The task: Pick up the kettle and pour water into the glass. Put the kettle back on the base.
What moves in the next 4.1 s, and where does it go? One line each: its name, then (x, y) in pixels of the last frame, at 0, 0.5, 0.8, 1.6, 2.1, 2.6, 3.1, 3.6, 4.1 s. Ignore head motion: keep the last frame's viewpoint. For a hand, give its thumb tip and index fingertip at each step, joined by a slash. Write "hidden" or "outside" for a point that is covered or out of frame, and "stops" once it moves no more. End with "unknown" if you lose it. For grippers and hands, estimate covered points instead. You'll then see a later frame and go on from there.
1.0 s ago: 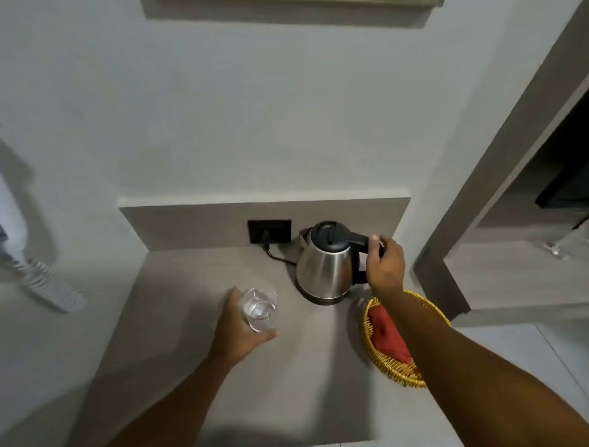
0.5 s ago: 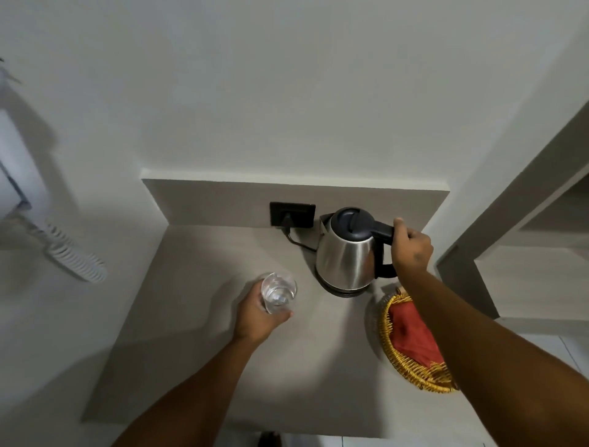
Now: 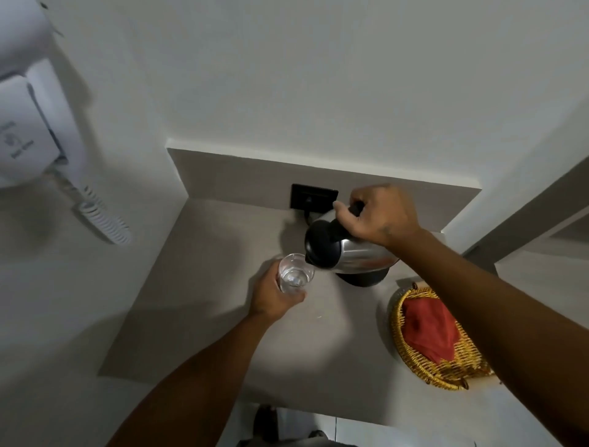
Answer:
steel electric kettle: (352, 245) (346, 233) (350, 224) (349, 215) (348, 219) (351, 240) (369, 236) (372, 243) (372, 242)
right hand: (338, 201)/(360, 217) (303, 216)/(332, 221) (302, 213)/(332, 213) (302, 206)/(333, 204) (304, 206)/(336, 208) (341, 196)/(356, 212) (419, 207)/(414, 224) (426, 222)/(417, 236) (443, 269)/(437, 271)

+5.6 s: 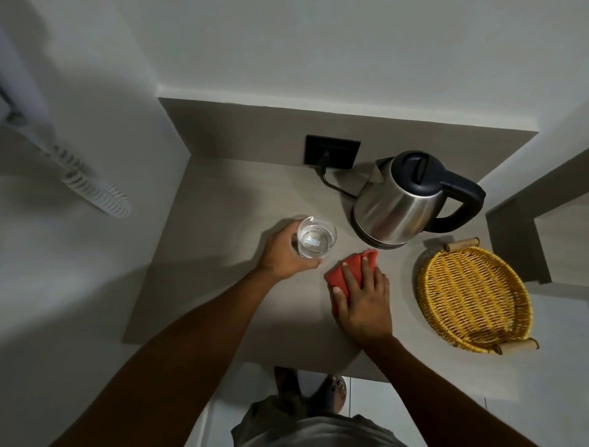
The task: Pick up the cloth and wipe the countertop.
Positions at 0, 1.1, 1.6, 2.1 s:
clear drinking glass: (315, 239) (281, 219) (300, 233) (308, 238)
red cloth: (351, 275) (287, 276) (351, 259) (398, 260)
left hand: (320, 265)/(310, 223) (294, 245)/(282, 203) (310, 258)/(297, 217) (320, 262)/(306, 222)
right hand: (338, 286)/(347, 264) (276, 299)/(275, 273) (342, 272)/(350, 253) (386, 270)/(396, 249)

